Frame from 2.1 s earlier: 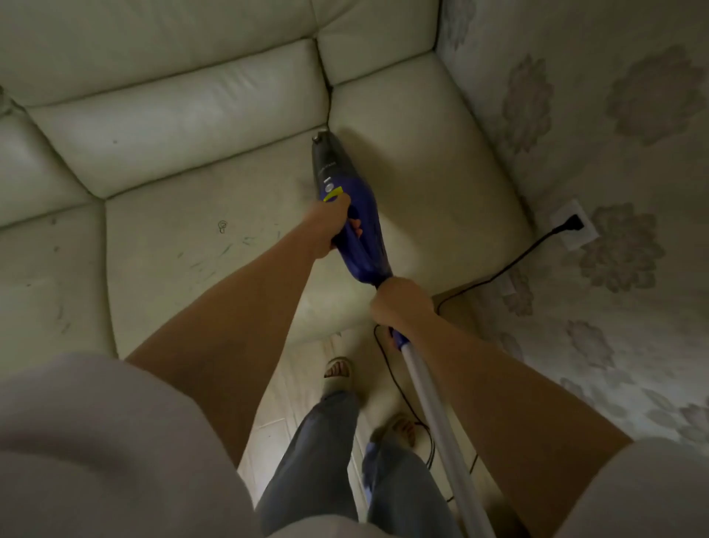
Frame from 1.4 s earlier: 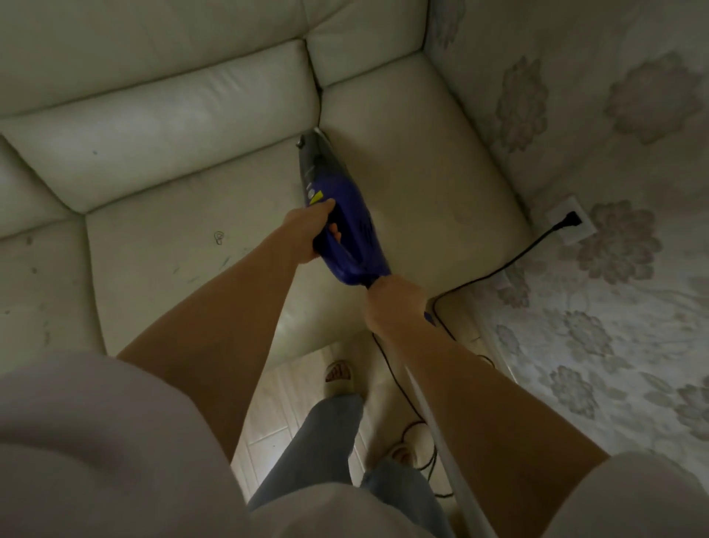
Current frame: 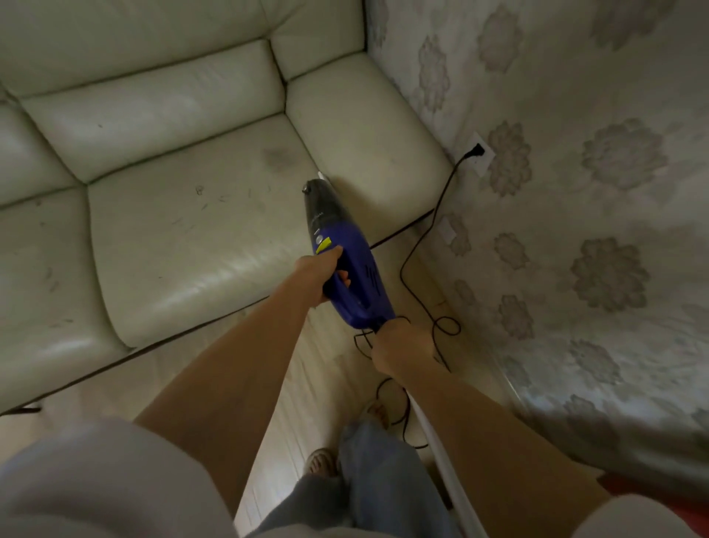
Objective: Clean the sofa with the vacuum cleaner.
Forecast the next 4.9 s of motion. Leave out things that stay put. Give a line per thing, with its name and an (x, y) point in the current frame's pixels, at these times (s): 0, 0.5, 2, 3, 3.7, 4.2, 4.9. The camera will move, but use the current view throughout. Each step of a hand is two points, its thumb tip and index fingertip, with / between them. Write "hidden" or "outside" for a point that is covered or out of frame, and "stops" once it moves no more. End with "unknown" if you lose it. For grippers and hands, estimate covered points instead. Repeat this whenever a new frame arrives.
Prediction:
blue corded stick vacuum cleaner: (345, 254) (340, 290) (333, 186) (286, 96) (294, 121) (324, 178) (363, 223)
left hand: (345, 250)/(337, 263) (337, 282)/(336, 288) (331, 183)/(326, 190) (285, 95)/(283, 96) (291, 128)/(294, 128) (321, 181)/(322, 186) (360, 221)/(364, 223)
right hand: (388, 339)/(393, 330) (381, 397)/(385, 392) (365, 247)/(368, 250) (311, 148)/(314, 153) (331, 177)/(333, 182) (365, 245)/(366, 250) (414, 309)/(419, 318)

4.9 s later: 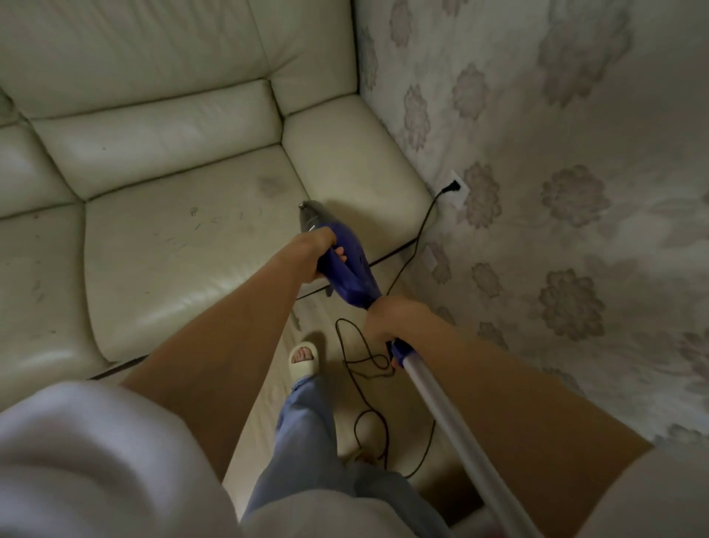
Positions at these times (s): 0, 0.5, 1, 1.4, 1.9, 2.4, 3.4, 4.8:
blue corded stick vacuum cleaner: (338, 246) (335, 241) (317, 214) (308, 199) (289, 157) (282, 137) (356, 141) (287, 103)
left hand: (337, 245)/(341, 246) (335, 241)/(337, 244) (316, 215)/(316, 220) (304, 201)/(303, 205) (286, 158)/(286, 158) (281, 139)/(281, 140) (373, 148)/(371, 149) (281, 115)/(287, 121)
right hand: (381, 326)/(385, 335) (371, 315)/(372, 323) (342, 272)/(345, 278) (329, 254)/(334, 259) (306, 207)/(312, 213) (300, 185)/(303, 193) (399, 215)/(402, 224) (330, 132)/(340, 136)

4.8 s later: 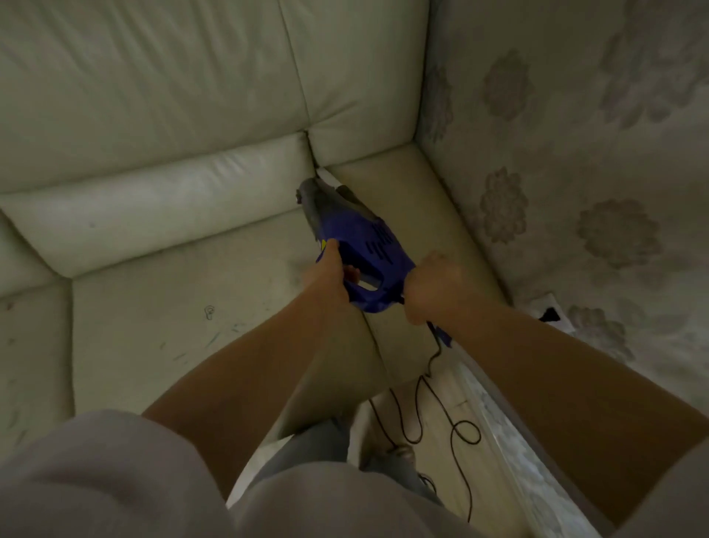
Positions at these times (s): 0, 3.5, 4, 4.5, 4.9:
blue corded stick vacuum cleaner: (352, 237) (387, 281) (386, 267) (378, 243) (375, 224)
right hand: (418, 299)/(431, 301) (437, 335)/(438, 337) (450, 327)/(450, 315) (440, 289)/(441, 277) (424, 275)/(427, 281)

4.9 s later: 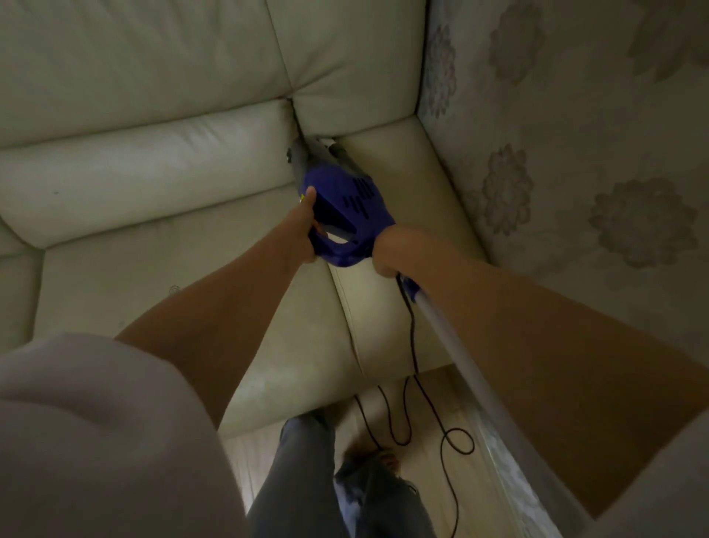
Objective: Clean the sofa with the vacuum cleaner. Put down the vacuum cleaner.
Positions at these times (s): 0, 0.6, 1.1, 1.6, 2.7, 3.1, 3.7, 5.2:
blue corded stick vacuum cleaner: (339, 200) (377, 194) (412, 205) (403, 185) (427, 176) (417, 183) (394, 228) outside
left hand: (320, 184)/(327, 219) (359, 177)/(364, 212) (390, 183)/(389, 222) (385, 165)/(382, 201) (417, 147)/(406, 181) (411, 166)/(399, 196) (382, 209)/(372, 240) outside
right hand: (391, 262)/(395, 270) (431, 262)/(432, 270) (484, 278)/(487, 283) (457, 259)/(456, 267) (456, 259)/(459, 260) (449, 273)/(452, 270) (420, 336)/(422, 332) outside

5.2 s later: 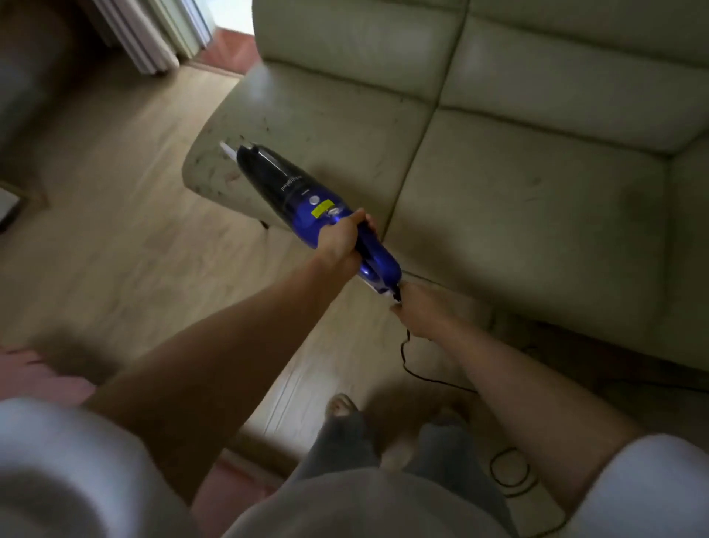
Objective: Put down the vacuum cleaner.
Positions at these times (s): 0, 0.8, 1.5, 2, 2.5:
blue corded stick vacuum cleaner: (321, 219) (295, 328) (297, 348) (301, 344) (318, 344)
left hand: (364, 220)/(362, 220) (322, 322)/(323, 325) (319, 336)/(319, 343) (329, 331)/(323, 336) (406, 370)/(405, 366)
right hand: (390, 303)/(394, 297) (350, 357)/(352, 360) (343, 362)/(346, 360) (347, 362)/(344, 350) (419, 370)/(419, 359)

